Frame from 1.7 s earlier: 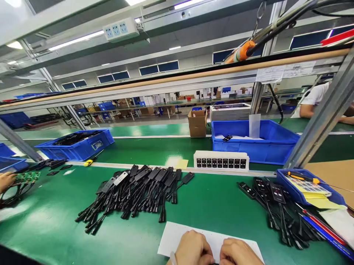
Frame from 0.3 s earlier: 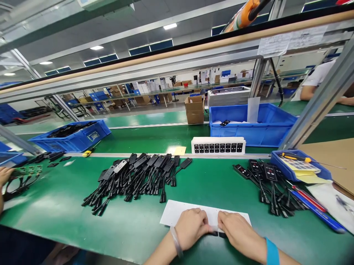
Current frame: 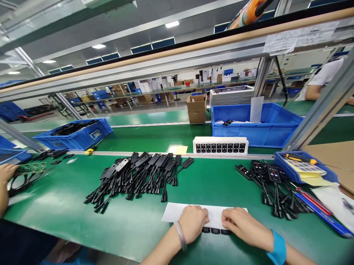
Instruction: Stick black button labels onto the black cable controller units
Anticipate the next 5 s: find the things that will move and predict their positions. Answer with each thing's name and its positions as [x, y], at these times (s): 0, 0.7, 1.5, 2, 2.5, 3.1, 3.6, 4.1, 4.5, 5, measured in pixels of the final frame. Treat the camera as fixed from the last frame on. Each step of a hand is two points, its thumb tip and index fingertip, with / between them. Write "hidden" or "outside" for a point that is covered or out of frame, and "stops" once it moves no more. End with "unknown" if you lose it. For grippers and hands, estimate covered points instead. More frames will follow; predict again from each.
white backing sheet of button labels: [210, 217] [203, 215] [211, 215] [210, 213] [209, 211] [212, 211] [211, 210] [209, 207] [201, 199] [197, 208]
small yellow paper piece: [181, 149] [181, 149] [181, 149] [179, 148] [237, 122] hidden hidden hidden hidden hidden
left hand: [208, 219]/[206, 223] [186, 223]/[185, 225] [185, 221]/[185, 220] unknown
right hand: [224, 221]/[227, 229] [228, 217]/[232, 226] [193, 157]/[190, 156] [180, 147]/[182, 145] [238, 114]/[238, 114] [244, 218]/[245, 227] [243, 213]/[244, 221] [241, 213]/[242, 219] [239, 207]/[240, 215] [238, 208]/[238, 215]

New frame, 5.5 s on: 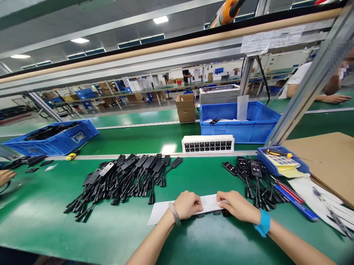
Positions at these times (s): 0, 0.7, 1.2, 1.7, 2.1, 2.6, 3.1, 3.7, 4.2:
white backing sheet of button labels: [202, 204] [199, 205] [198, 204] [194, 205] [193, 204] [196, 204] [198, 204] [200, 201] [199, 194]
black button label: hidden hidden hidden hidden hidden hidden hidden [235, 202] [230, 168]
left hand: [204, 209]/[202, 211] [195, 204]/[197, 207] [179, 206]/[178, 208] [161, 207]/[163, 212] [162, 208]/[160, 211] [166, 207]/[165, 207] [178, 203]/[175, 201] [165, 197]/[162, 178] [167, 197]/[161, 192]
right hand: [221, 203]/[221, 206] [221, 199]/[221, 204] [222, 200]/[223, 204] [222, 200]/[225, 205] [222, 200]/[223, 204] [223, 199]/[224, 203] [221, 198]/[223, 202] [226, 180]/[227, 187] [236, 178]/[237, 181]

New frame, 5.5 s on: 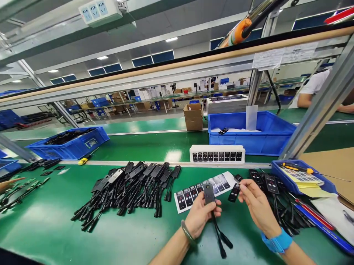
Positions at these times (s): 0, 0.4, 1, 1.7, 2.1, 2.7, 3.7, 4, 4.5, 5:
black cable controller unit: [209, 194] [222, 211] [224, 212] [226, 214] [226, 215] [226, 214] [227, 217] [222, 212] [220, 210] [238, 186]
black button label: [234, 193] [227, 208] [233, 204] [226, 212] [226, 213] [227, 213] [227, 217] [222, 211] [220, 208] [238, 186]
left hand: [218, 202]/[213, 194] [229, 226]/[225, 206] [230, 224]/[224, 207] [232, 227]/[227, 209] [232, 225]/[227, 208] [231, 224]/[227, 207] [223, 210]/[228, 213] [219, 207]/[222, 206] [222, 209]/[221, 206] [220, 219]/[217, 198]
right hand: [241, 184]/[240, 185] [228, 196]/[230, 200] [234, 193]/[236, 197] [226, 201]/[227, 204] [225, 202]/[228, 205] [225, 202]/[228, 205] [223, 204]/[222, 196] [217, 228]/[217, 195] [222, 209]/[216, 195] [237, 192]/[236, 175]

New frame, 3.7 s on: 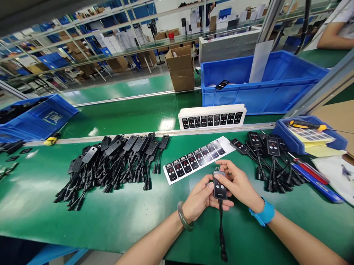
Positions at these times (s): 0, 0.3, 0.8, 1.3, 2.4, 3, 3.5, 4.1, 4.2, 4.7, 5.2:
black cable controller unit: [220, 186] [215, 181] [212, 179] [234, 152] hidden hidden hidden hidden hidden hidden hidden
black cable controller unit: [164, 142] [164, 142] [164, 142] [164, 142] hidden [183, 156] [211, 180] [215, 181] [215, 182] [215, 181] [208, 179]
black button label: [220, 187] [215, 181] [212, 178] [234, 152] hidden hidden hidden hidden hidden hidden hidden
black button label: [218, 148] [218, 148] [218, 148] [218, 148] [228, 157] [225, 171] [217, 181] [216, 182] [216, 182] [216, 182] [208, 180]
left hand: [216, 182]/[222, 182] [212, 179]/[215, 176] [215, 181]/[214, 175] [212, 188]/[209, 168] [169, 147]/[165, 138] [194, 162]/[188, 156] [221, 195]/[213, 176] [222, 193]/[216, 178] [222, 193]/[217, 178] [222, 195]/[216, 181] [205, 176]/[206, 177]
right hand: [216, 174]/[215, 165] [209, 197]/[210, 164] [214, 179]/[208, 164] [232, 159]/[233, 141] [235, 152]/[233, 151] [231, 163]/[228, 162] [218, 171]/[218, 171] [216, 174]/[217, 173] [216, 173]/[217, 173] [217, 172]/[221, 164] [205, 195]/[205, 167]

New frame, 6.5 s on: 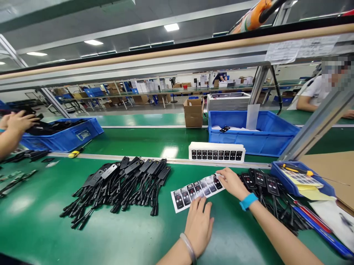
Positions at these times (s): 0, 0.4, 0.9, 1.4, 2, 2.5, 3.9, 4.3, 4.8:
black cable controller unit: hidden hidden hidden [185, 186] [219, 212] [221, 212] [215, 209] [214, 209] [232, 184]
black button label: [217, 182] [224, 170] [218, 197] [224, 201] [221, 210] [222, 211] [215, 208] [214, 206] [232, 184]
left hand: [210, 219]/[213, 204] [210, 217]/[211, 200] [165, 181]/[162, 175] [194, 190]/[190, 186] [227, 227]/[220, 208] [227, 224]/[222, 209] [212, 205]/[214, 205] [218, 209]/[213, 209] [216, 213]/[215, 199]
right hand: [221, 176]/[216, 174] [229, 169]/[230, 172] [226, 195]/[227, 197] [230, 191]/[230, 195] [222, 200]/[224, 205] [221, 201]/[224, 205] [211, 234]/[212, 191] [216, 209]/[210, 195] [232, 190]/[230, 177]

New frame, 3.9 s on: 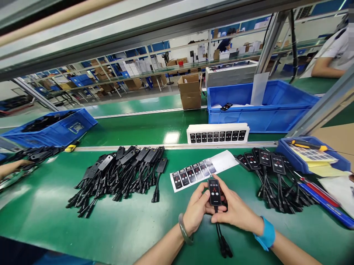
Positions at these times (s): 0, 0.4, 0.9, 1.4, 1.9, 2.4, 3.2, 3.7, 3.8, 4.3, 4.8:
black cable controller unit: [215, 192] [214, 193] [233, 167] hidden hidden hidden hidden hidden hidden hidden hidden
black cable controller unit: [161, 166] [161, 166] [161, 166] [161, 166] [161, 166] [169, 167] [216, 193] stops
black button label: [215, 192] [214, 190] [233, 167] hidden hidden hidden hidden hidden hidden hidden hidden
black button label: [211, 166] [211, 166] [211, 166] [211, 166] [222, 161] [219, 182] [220, 191] [219, 194] stops
left hand: [212, 189]/[214, 189] [218, 193]/[213, 192] [216, 197]/[215, 182] [205, 196]/[207, 182] [185, 179]/[189, 168] [172, 171]/[169, 162] [225, 208]/[215, 192] [225, 207]/[218, 193] [225, 206]/[218, 194] [225, 206]/[218, 194] [219, 201]/[216, 194]
right hand: [212, 216]/[212, 175] [216, 192]/[210, 179] [234, 173]/[231, 159] [215, 160]/[212, 159] [229, 155]/[228, 158] [226, 177]/[227, 180] [221, 181]/[222, 184] [218, 184]/[220, 186] [218, 184]/[220, 186] [218, 183]/[220, 183] [216, 186]/[216, 179]

